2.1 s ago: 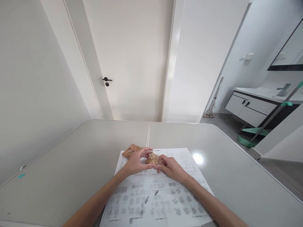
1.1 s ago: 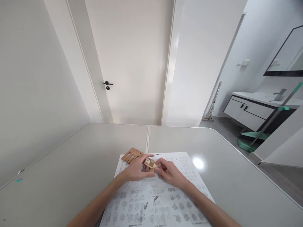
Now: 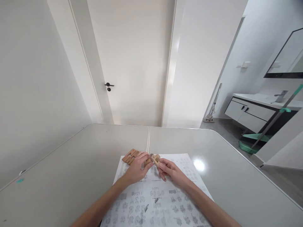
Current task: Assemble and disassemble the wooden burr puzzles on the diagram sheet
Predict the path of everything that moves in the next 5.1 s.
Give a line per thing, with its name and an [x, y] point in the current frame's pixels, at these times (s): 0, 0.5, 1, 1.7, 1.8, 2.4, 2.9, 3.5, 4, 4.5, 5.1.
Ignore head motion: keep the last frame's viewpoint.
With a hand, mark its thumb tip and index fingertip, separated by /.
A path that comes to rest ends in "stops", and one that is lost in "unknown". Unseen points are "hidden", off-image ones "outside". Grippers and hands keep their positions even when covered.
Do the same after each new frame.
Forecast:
light wooden burr puzzle: [154, 159] [149, 161] [156, 160] [149, 165] [149, 165] [145, 164] [145, 163] [138, 160] stops
dark wooden cross puzzle: [130, 156] [130, 156] [130, 156] [130, 156] [130, 156] [130, 156] [130, 156] [128, 163] [126, 163] [124, 164] [126, 162]
left hand: [153, 163]/[153, 164] [149, 158]/[148, 161] [153, 164]/[151, 166] [152, 179]/[150, 153] [149, 179]/[149, 152] [145, 176]/[145, 157] [150, 167]/[152, 160] [129, 147]/[130, 148] [122, 148]/[125, 150] [127, 175]/[127, 154] [130, 169]/[129, 153]
right hand: [161, 163]/[159, 168] [157, 171]/[155, 174] [162, 163]/[167, 166] [157, 169]/[159, 169] [157, 170]/[158, 170] [156, 174]/[151, 169] [155, 175]/[151, 170] [157, 173]/[153, 171] stops

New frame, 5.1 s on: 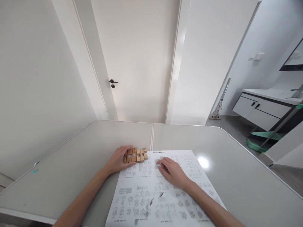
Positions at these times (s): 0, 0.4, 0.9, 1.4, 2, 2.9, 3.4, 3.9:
dark wooden cross puzzle: [131, 156] [129, 156] [127, 153] [127, 152] [165, 162] [179, 152] [174, 153] [175, 152]
dark notched wooden slat: hidden hidden hidden hidden hidden [165, 155] [166, 165] [164, 166]
left hand: [134, 163]/[133, 148] [133, 164]/[133, 149] [131, 159]/[130, 145] [131, 158]/[130, 142] [171, 175]/[169, 148] [163, 159]/[156, 169] [162, 160]/[161, 161] [145, 153]/[153, 151]
right hand: [161, 166]/[158, 166] [161, 167]/[157, 166] [161, 167]/[157, 166] [160, 164]/[157, 165] [166, 155]/[162, 155] [176, 145]/[172, 147] [174, 146]/[168, 153] [175, 146]/[168, 156]

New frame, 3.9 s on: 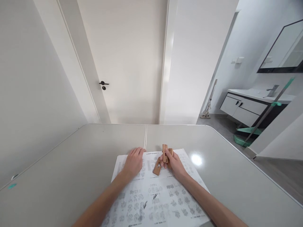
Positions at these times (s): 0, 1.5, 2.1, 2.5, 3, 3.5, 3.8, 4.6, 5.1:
dark wooden cross puzzle: [167, 154] [153, 149] [154, 152] [154, 152] [153, 150] [155, 152] [156, 152] [156, 153] [153, 156]
left hand: [139, 156]/[147, 154] [151, 152]/[151, 150] [151, 157]/[152, 156] [151, 158]/[152, 156] [149, 155]/[151, 148] [149, 158]/[154, 150] [152, 160]/[157, 152] [152, 160]/[157, 153] [151, 151]/[155, 152]
right hand: [167, 148]/[161, 158] [160, 154]/[159, 159] [160, 155]/[160, 161] [160, 156]/[160, 161] [157, 159]/[157, 163] [157, 159]/[157, 165] [157, 157]/[160, 165] [157, 158]/[159, 165] [155, 162]/[153, 161]

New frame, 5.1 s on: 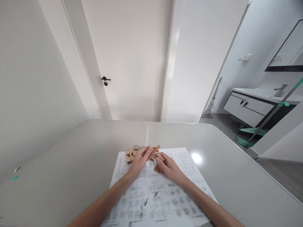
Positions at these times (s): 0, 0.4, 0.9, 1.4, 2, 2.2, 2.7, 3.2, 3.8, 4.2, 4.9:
dark wooden cross puzzle: [155, 153] [152, 155] [152, 156] [152, 157] [154, 163] [154, 163] [156, 164] [153, 160] [153, 163] [151, 165] [149, 165]
dark notched wooden slat: [158, 169] [159, 166] [167, 152] [165, 148] [162, 151] [161, 154] [160, 157] [158, 156] [153, 161] [151, 164] [148, 164]
left hand: [152, 148]/[157, 150] [148, 147]/[153, 149] [149, 147]/[154, 152] [150, 148]/[154, 153] [155, 150]/[159, 158] [155, 151]/[159, 157] [157, 153]/[160, 159] [153, 151]/[156, 157] [152, 149]/[156, 157] [152, 151]/[153, 160] [152, 151]/[154, 161]
right hand: [157, 159]/[154, 159] [155, 172]/[158, 153] [162, 157]/[167, 145] [166, 149]/[165, 146] [164, 151]/[159, 153] [162, 154]/[158, 157] [161, 155]/[158, 157] [163, 153]/[159, 155] [158, 160]/[157, 160] [158, 165]/[157, 163] [156, 168]/[156, 167]

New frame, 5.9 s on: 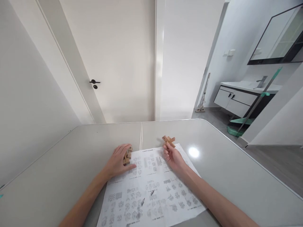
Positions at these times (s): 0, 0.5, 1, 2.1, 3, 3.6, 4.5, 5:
light wooden burr puzzle: [127, 158] [127, 156] [125, 154] [129, 155] [145, 169] [143, 165] [145, 161] [146, 163]
left hand: [134, 164]/[133, 147] [133, 162]/[131, 147] [131, 157]/[129, 145] [135, 160]/[133, 147] [147, 182]/[145, 162] [144, 172]/[145, 154] [149, 174]/[147, 156] [148, 171]/[146, 156]
right hand: [167, 142]/[166, 144] [170, 141]/[170, 144] [165, 144]/[168, 149] [153, 156]/[155, 157] [152, 166]/[150, 164] [153, 155]/[159, 159] [155, 153]/[155, 158] [152, 158]/[149, 159]

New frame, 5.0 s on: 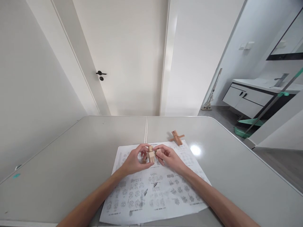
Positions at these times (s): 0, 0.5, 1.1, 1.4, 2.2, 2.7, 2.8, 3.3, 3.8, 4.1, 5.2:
light wooden burr puzzle: [151, 155] [151, 156] [151, 157] [152, 158] [139, 143] [143, 146] [143, 145] [143, 145] [144, 146] [146, 148] [152, 153]
light notched wooden block: [144, 160] [144, 160] [144, 160] [144, 160] [144, 160] [147, 159] [150, 154] [154, 148] [155, 149] [154, 151] [156, 154]
left hand: [153, 163]/[151, 148] [154, 166]/[152, 150] [154, 167]/[153, 152] [154, 168]/[154, 152] [143, 149]/[137, 140] [147, 154]/[143, 143] [147, 152]/[142, 142] [147, 153]/[143, 143] [148, 155]/[144, 143] [149, 157]/[147, 144] [152, 164]/[152, 150]
right hand: [157, 151]/[154, 152] [154, 153]/[159, 156] [156, 152]/[156, 155] [156, 152]/[156, 156] [147, 169]/[147, 162] [147, 162]/[149, 162] [150, 157]/[150, 158] [158, 149]/[158, 145] [157, 153]/[155, 144] [156, 155]/[153, 146] [153, 156]/[151, 149]

